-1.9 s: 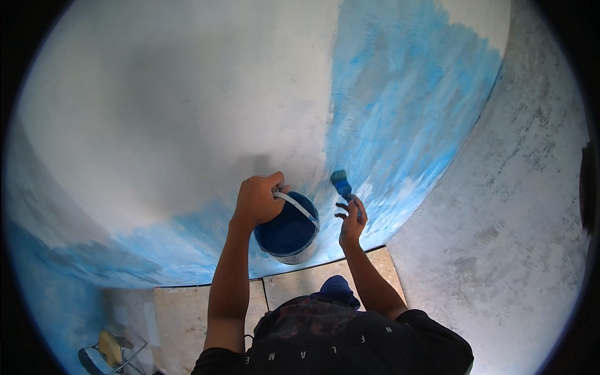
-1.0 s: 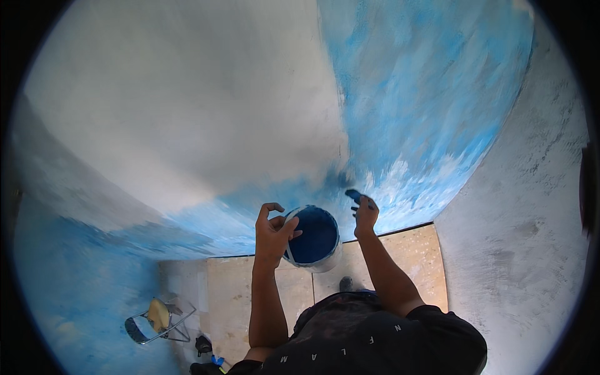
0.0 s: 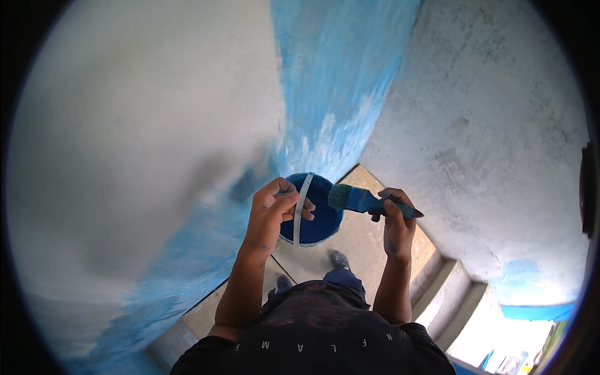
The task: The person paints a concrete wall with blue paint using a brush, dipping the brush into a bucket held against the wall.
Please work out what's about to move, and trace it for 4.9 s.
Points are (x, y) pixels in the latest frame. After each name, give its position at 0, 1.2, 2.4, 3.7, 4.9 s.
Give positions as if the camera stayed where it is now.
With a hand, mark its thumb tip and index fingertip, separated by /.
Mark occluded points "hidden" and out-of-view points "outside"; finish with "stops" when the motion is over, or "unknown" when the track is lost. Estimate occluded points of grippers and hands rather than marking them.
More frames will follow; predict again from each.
white paint bucket: (309, 210) (347, 240) (325, 264) (190, 221) (153, 249)
blue paintbrush: (369, 202) hidden (369, 209) hidden outside
left hand: (294, 191)/(297, 198) (318, 211)/(331, 214) (280, 194)/(298, 196) unknown
right hand: (387, 201)/(380, 195) (329, 232)/(331, 230) (384, 224)/(384, 216) unknown

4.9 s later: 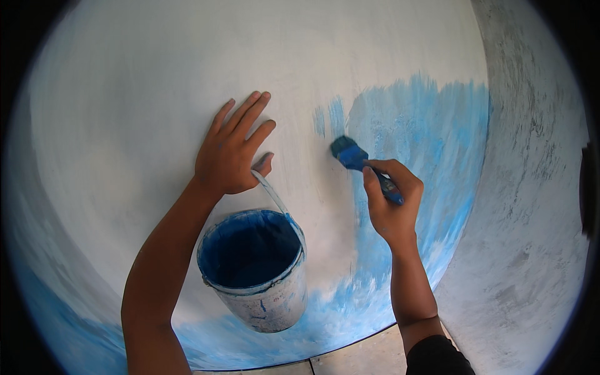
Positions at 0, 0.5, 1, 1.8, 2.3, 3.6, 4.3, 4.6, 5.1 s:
white paint bucket: (255, 268) (264, 265) (269, 266) (276, 267) (276, 266) (264, 263) (263, 260) stops
blue paintbrush: (365, 167) (380, 143) (370, 130) (370, 150) (377, 183) (362, 270) (364, 274) (374, 191) (371, 246)
left hand: (263, 153)/(268, 127) (271, 150)/(275, 124) (277, 152)/(279, 129) (284, 151)/(288, 125) (281, 150)/(286, 123) (272, 147)/(276, 127) (269, 142)/(275, 121) (266, 143)/(272, 124) (265, 144)/(270, 124)
right hand: (369, 164)/(371, 159) (392, 139)/(384, 138) (383, 128)/(380, 127) (374, 147)/(373, 154) (385, 168)/(385, 172) (371, 261)/(363, 261) (373, 265)/(366, 265) (382, 199)/(375, 194) (377, 246)/(370, 243)

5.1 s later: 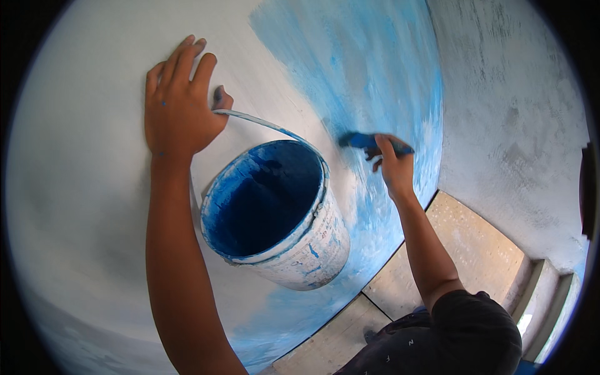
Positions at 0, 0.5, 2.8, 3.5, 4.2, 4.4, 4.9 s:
white paint bucket: (274, 215) (276, 209) hidden (298, 210) (294, 219) (293, 222) (289, 215)
blue paintbrush: (374, 142) (388, 211) (391, 187) (372, 150) (325, 17) (370, 139) outside
right hand: (380, 139)/(371, 140) (389, 205)/(384, 202) (397, 188)/(392, 184) (373, 146)/(366, 144) (334, 12)/(324, 20) (372, 130)/(365, 132) outside

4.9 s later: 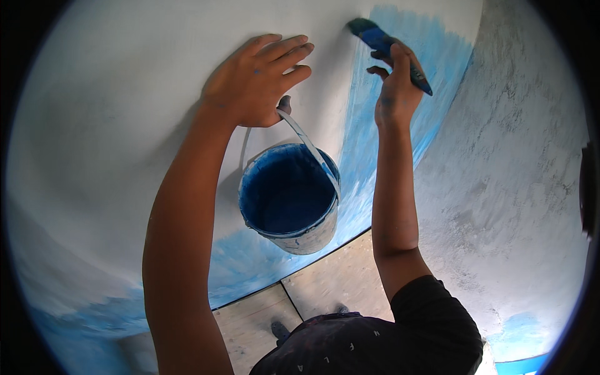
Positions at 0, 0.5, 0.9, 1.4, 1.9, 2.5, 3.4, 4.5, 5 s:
white paint bucket: (290, 199) (288, 200) (292, 196) (288, 198) (286, 201) (288, 202) (286, 201) (262, 205) (257, 208)
blue paintbrush: (388, 50) (355, 170) (403, 23) (400, 11) (361, 159) (352, 178) (345, 205) (270, 244) (260, 245)
left hand: (277, 97)/(294, 74) (273, 97)/(287, 77) (272, 96)/(284, 79) (274, 99)/(281, 82) (287, 102)/(295, 80) (284, 118)/(286, 110) (279, 177)/(270, 180) (259, 191)/(256, 195) (260, 192)/(257, 195)
right hand: (394, 56)/(384, 47) (350, 163)/(345, 166) (409, 25)/(396, 19) (402, 15)/(391, 13) (363, 150)/(357, 151) (352, 175)/(349, 173) (350, 199)/(344, 198) (273, 242)/(265, 238) (265, 243)/(260, 238)

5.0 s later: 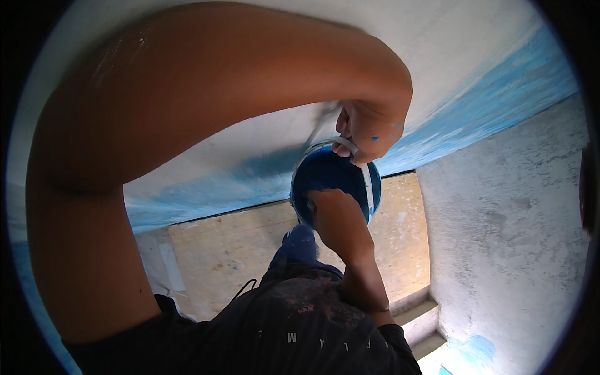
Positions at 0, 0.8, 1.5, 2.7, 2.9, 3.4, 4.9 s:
white paint bucket: (334, 182) hidden hidden hidden (343, 185) (345, 187) (423, 165)
blue paintbrush: (312, 206) (387, 213) (319, 192) (420, 196) (384, 191) (382, 188) hidden
right hand: (320, 206)/(314, 197) (411, 215)/(406, 206) (318, 193)/(314, 183) (438, 208)/(436, 199) (379, 192)/(384, 181) (374, 186)/(382, 172) unknown

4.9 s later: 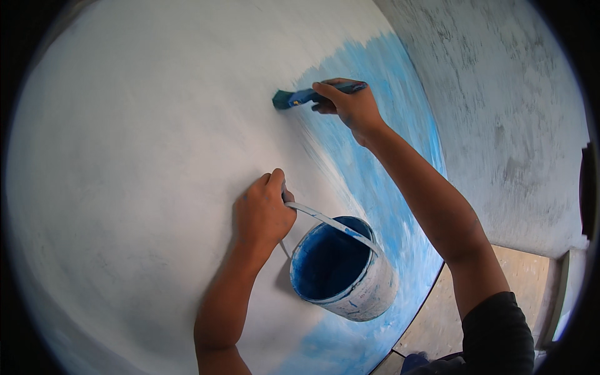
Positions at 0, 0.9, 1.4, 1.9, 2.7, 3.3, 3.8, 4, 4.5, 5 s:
white paint bucket: (343, 269) (334, 268) (332, 273) (341, 270) (345, 279) (341, 284) (338, 285) (338, 286) (338, 283) (341, 280)
blue paintbrush: (314, 95) (326, 70) (292, 66) (292, 92) (324, 113) (337, 136) (352, 163) (377, 194) (351, 142) (336, 94)
left hand: (283, 194)/(278, 193) (289, 193)/(281, 185) (291, 189)/(277, 159) (281, 192)/(265, 167) (265, 199)/(268, 173) (259, 197)/(263, 173) (255, 200)/(257, 180) (255, 200)/(256, 182) (258, 198)/(252, 187) (259, 198)/(255, 187)
right hand: (318, 84)/(318, 89) (325, 55)/(329, 64) (298, 65)/(299, 69) (288, 91)/(294, 94) (330, 111)/(324, 115) (338, 126)/(335, 131) (359, 163)/(352, 158) (367, 184)/(371, 182) (359, 139)/(353, 139) (342, 97)/(333, 97)

